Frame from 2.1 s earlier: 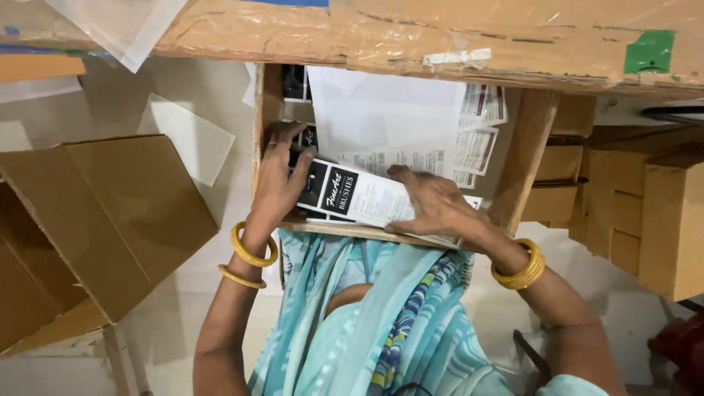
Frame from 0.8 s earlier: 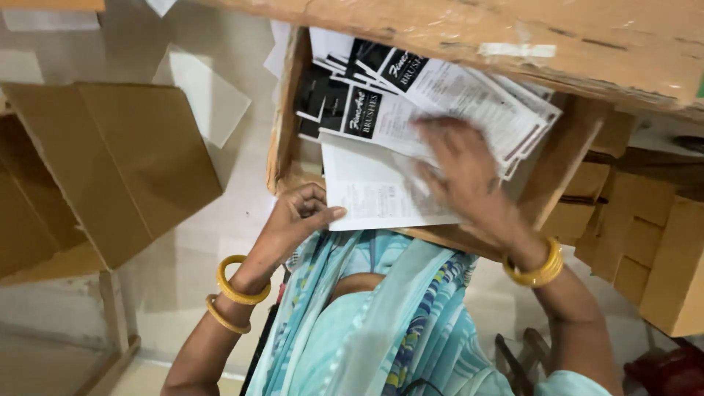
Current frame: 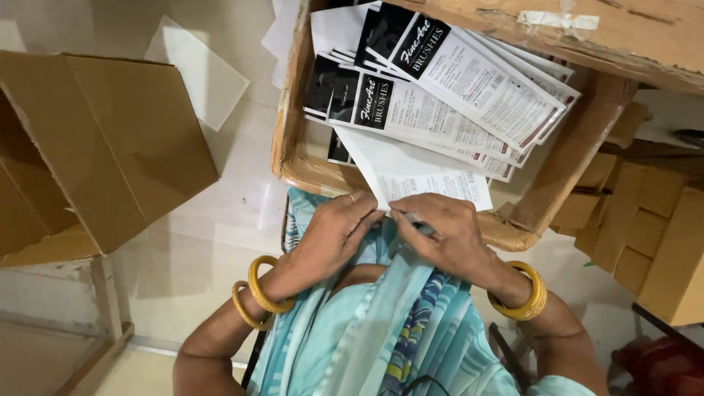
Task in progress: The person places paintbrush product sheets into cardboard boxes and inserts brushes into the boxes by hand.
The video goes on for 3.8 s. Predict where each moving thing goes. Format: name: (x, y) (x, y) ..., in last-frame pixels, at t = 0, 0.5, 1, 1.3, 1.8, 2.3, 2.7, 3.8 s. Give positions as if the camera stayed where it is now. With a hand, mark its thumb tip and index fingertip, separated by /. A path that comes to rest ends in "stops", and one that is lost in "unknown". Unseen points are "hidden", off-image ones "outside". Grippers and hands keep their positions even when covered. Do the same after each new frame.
white label backing sheet: (412, 174) (412, 171) (410, 171) (412, 171) (399, 174) (385, 175) (397, 200) (397, 200)
white printed sticker label: (396, 190) (396, 187) (393, 184) (392, 186) (382, 193) (461, 153) (423, 163) (602, 28)
white printed sticker label: (460, 188) (460, 184) (458, 184) (459, 184) (451, 189) (431, 197) (430, 200) (424, 210)
left hand: (377, 218)/(383, 208) (374, 217)/(383, 210) (374, 212)/(384, 202) (369, 215)/(374, 212) (360, 221)/(369, 218) (327, 223)/(329, 225) (407, 204)/(409, 152) (538, 50)/(548, 17)
right hand: (397, 218)/(397, 204) (394, 218)/(394, 201) (395, 211)/(391, 195) (385, 217)/(384, 198) (384, 207)/(383, 198) (491, 153)/(487, 152) (426, 193)/(434, 182) (696, 95)/(688, 7)

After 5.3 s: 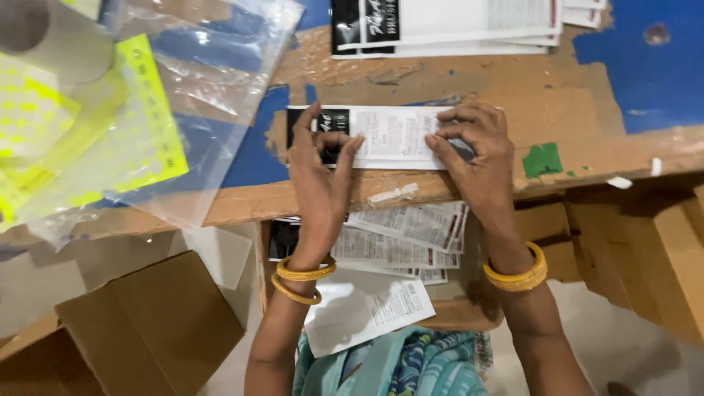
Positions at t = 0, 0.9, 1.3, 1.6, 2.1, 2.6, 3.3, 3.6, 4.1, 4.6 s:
white label backing sheet: (363, 310) (363, 310) (363, 310) (363, 310) (363, 310) (343, 296) (341, 296) stops
white printed sticker label: (396, 136) (396, 135) (395, 135) (395, 127) (380, 218) (390, 244) stops
black and white brush sleeve: (396, 137) (392, 135) (390, 135) (406, 128) (363, 216) (393, 245) stops
white printed sticker label: (396, 305) (396, 305) (396, 305) (396, 305) (396, 305) (387, 301) (389, 296) stops
left hand: (358, 140)/(317, 102) (356, 138)/(320, 104) (361, 142)/(320, 95) (369, 148)/(359, 103) (270, 294)/(263, 291) (349, 329)/(359, 334) (366, 323)/(379, 331) (369, 325)/(380, 325) (371, 323)/(377, 316) (371, 320)/(377, 314)
right hand: (429, 141)/(437, 135) (427, 140)/(435, 136) (415, 143)/(445, 110) (359, 199)/(389, 105) (452, 236)/(437, 215) (391, 325)/(388, 294) (381, 323)/(377, 310) stops

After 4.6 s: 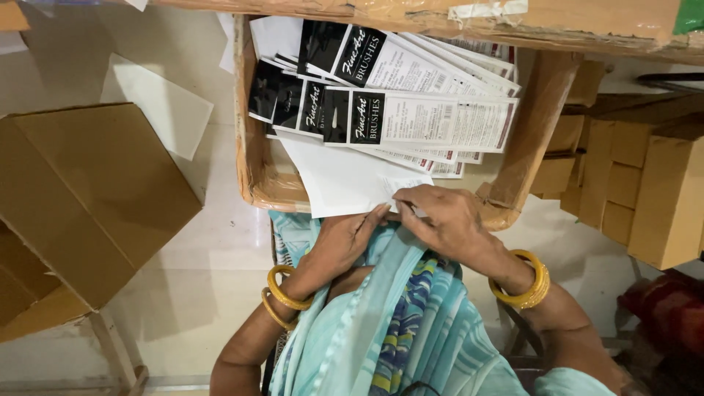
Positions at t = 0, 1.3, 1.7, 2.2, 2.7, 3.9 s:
white label backing sheet: (348, 176) (387, 207) stops
white printed sticker label: (405, 187) (401, 138) (372, 109) (439, 64) outside outside
left hand: (382, 210)/(386, 206) (400, 159)/(415, 135) (373, 115)/(387, 98) (468, 65)/(487, 30) outside outside
right hand: (401, 210)/(398, 196) (546, 0)/outside outside (610, 85)/outside outside outside

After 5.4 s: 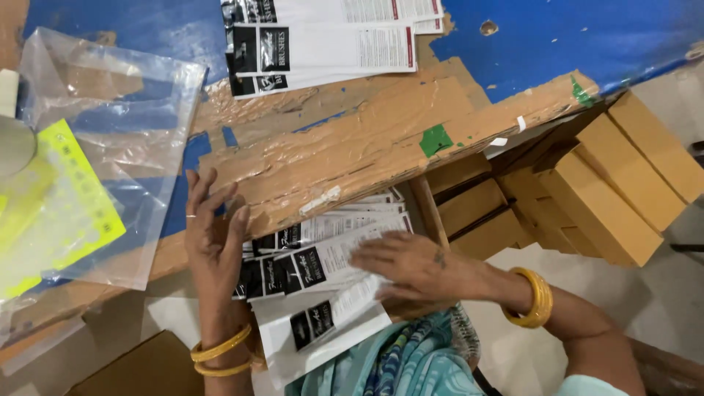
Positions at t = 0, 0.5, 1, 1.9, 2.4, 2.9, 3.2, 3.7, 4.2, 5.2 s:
white label backing sheet: (303, 352) (303, 352) (303, 352) (303, 352) (303, 352) (303, 352) (303, 352) (303, 352) (318, 337) (198, 367)
black and white brush sleeve: (347, 305) (354, 295) (354, 295) (354, 295) (354, 295) (354, 295) (354, 295) (354, 295) (362, 285) (374, 277)
stack of unlabeled brush sleeves: (324, 49) (315, 117) (258, 127) (255, 107) (246, 109) hidden hidden hidden hidden hidden
left hand: (245, 210)/(236, 189) (252, 209)/(245, 187) (275, 130)/(275, 121) (278, 121)/(279, 113) (251, 107)/(274, 90) (242, 164)/(246, 127) (239, 286)/(250, 260) (236, 309)/(225, 285) (296, 386)/(297, 359) outside
right hand: (382, 275)/(354, 250) (329, 142)/(324, 89) (316, 119)/(294, 90) (404, 26)/outside (327, 105)/(325, 40) unknown

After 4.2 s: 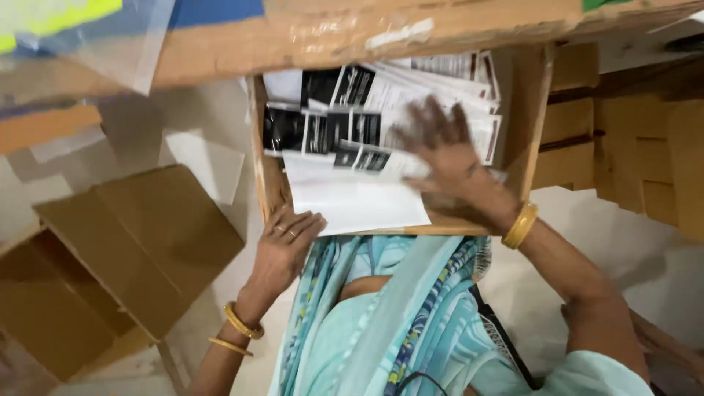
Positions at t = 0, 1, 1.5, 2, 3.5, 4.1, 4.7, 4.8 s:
tape-covered brown tray: (396, 141) (396, 141) (375, 144) (387, 159) (399, 175) stops
white label backing sheet: (352, 198) (219, 210) hidden hidden hidden hidden hidden hidden
black and white brush sleeve: (405, 168) (420, 163) (403, 201) stops
long brown cardboard box: hidden hidden hidden hidden (616, 126) outside outside outside
left hand: (315, 246)/(320, 220) (211, 251)/(206, 247) (235, 175)/(238, 164) (253, 185)/(255, 182) outside outside outside outside
right hand: (406, 192)/(393, 133) (416, 176)/(426, 121) (610, 130)/(677, 103) (538, 170)/(573, 147) (591, 129)/(667, 80) (511, 46)/outside (416, 9)/outside outside

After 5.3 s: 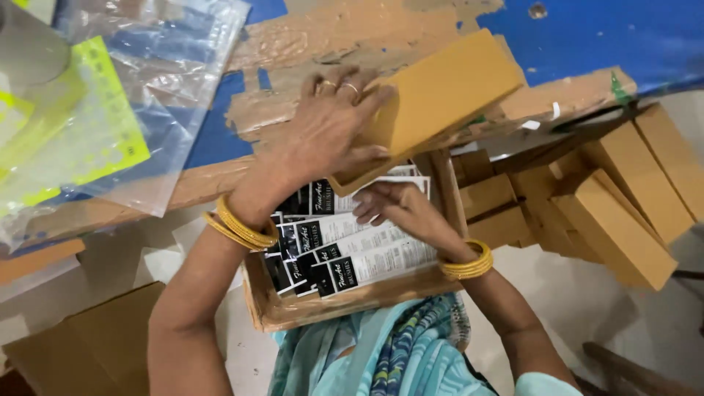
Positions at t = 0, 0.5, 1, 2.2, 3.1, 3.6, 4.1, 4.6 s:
long brown cardboard box: (418, 110) (408, 88) (376, 89) (375, 98) (369, 87) (375, 101) (372, 92) (372, 88)
left hand: (387, 158)/(388, 91) (343, 129)/(353, 85) (326, 114)/(260, 50) (314, 148)/(230, 50) (308, 156)/(225, 55) (309, 160)/(231, 62) (309, 158)/(229, 62) (311, 162)/(216, 62)
right hand: (376, 208)/(364, 198) (382, 151)/(398, 133) (366, 127)/(315, 61) (318, 110)/(280, 93) (293, 101)/(259, 92) (286, 109)/(247, 101) (288, 104)/(253, 98) (280, 101)/(254, 98)

